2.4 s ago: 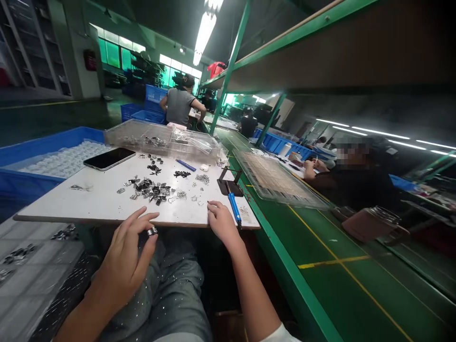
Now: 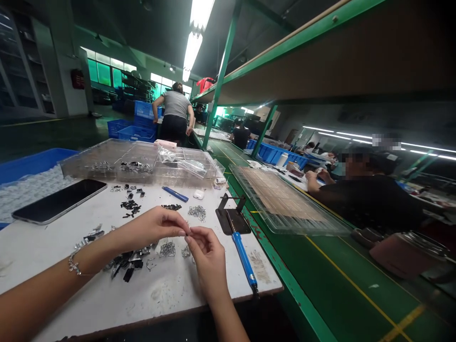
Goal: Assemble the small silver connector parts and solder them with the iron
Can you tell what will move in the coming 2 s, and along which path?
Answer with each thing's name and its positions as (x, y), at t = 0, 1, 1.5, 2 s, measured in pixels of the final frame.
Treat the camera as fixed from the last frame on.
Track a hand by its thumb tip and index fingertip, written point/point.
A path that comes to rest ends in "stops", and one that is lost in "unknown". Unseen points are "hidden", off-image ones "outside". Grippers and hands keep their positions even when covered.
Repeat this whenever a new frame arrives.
small silver and black connector: hidden (176, 254) (168, 271) (179, 267)
left hand: (189, 232)/(191, 235) (177, 256)/(177, 247) (169, 270)/(170, 258) (181, 260)/(181, 255)
right hand: (188, 238)/(191, 231) (178, 257)/(178, 254) (176, 271)/(175, 269) (179, 261)/(185, 256)

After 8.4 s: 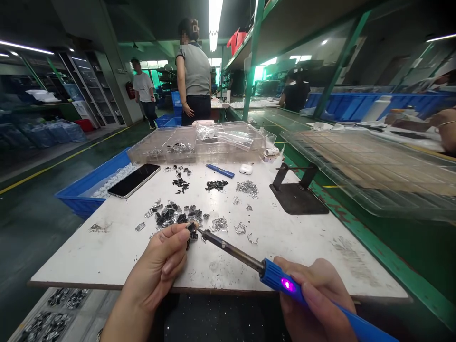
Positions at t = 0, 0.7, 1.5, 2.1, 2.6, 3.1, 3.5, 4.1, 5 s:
blue soldering iron: (286, 284) (282, 283) (280, 283) (283, 288) (280, 286) (278, 284) (358, 278) (316, 227) (316, 235)
small silver and black connector: (192, 232) (194, 233) (194, 233) (193, 231) (195, 231) (195, 231) (194, 231) (213, 245) (223, 258)
left hand: (189, 232)/(183, 234) (193, 235)/(186, 233) (191, 232)/(190, 232) (190, 232)/(187, 231) (193, 233)/(190, 229) (193, 232)/(191, 228) (191, 231)/(191, 229) (215, 254)/(211, 243) (215, 262)/(223, 229)
right hand: (304, 280)/(297, 288) (299, 281)/(296, 288) (294, 279)/(294, 286) (292, 284)/(297, 292) (292, 284)/(294, 288) (291, 280)/(293, 286) (372, 284)/(382, 293) (349, 245)/(308, 213) (224, 259)/(221, 248)

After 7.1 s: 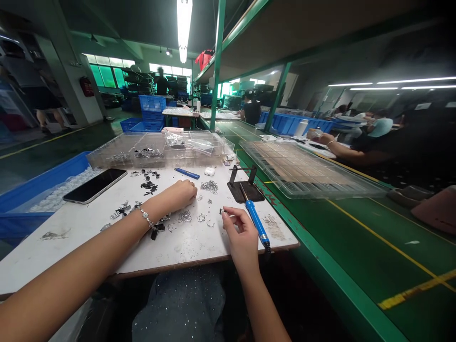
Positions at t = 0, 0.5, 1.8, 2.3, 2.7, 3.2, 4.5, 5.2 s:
small silver and black connector: (221, 211) (220, 212) (181, 228) (179, 231) (179, 234) stops
left hand: (193, 197)/(192, 201) (192, 202)/(190, 206) (173, 226)/(172, 226) (177, 233)/(178, 234) (179, 235)/(176, 234) (177, 237)/(178, 236) (180, 236)/(185, 227) (176, 239)/(181, 235)
right hand: (225, 213)/(224, 210) (224, 214)/(223, 210) (186, 228)/(186, 225) (183, 233)/(183, 231) (184, 239)/(182, 234) (182, 241)/(181, 236) (188, 237)/(186, 232) (186, 238)/(183, 233)

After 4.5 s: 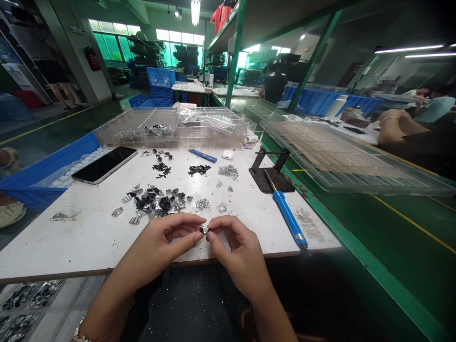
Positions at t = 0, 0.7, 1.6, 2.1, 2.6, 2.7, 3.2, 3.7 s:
left hand: (202, 233)/(206, 221) (197, 234)/(202, 230) (197, 237)/(200, 237) (199, 233)/(209, 226) (199, 234)/(208, 232) stops

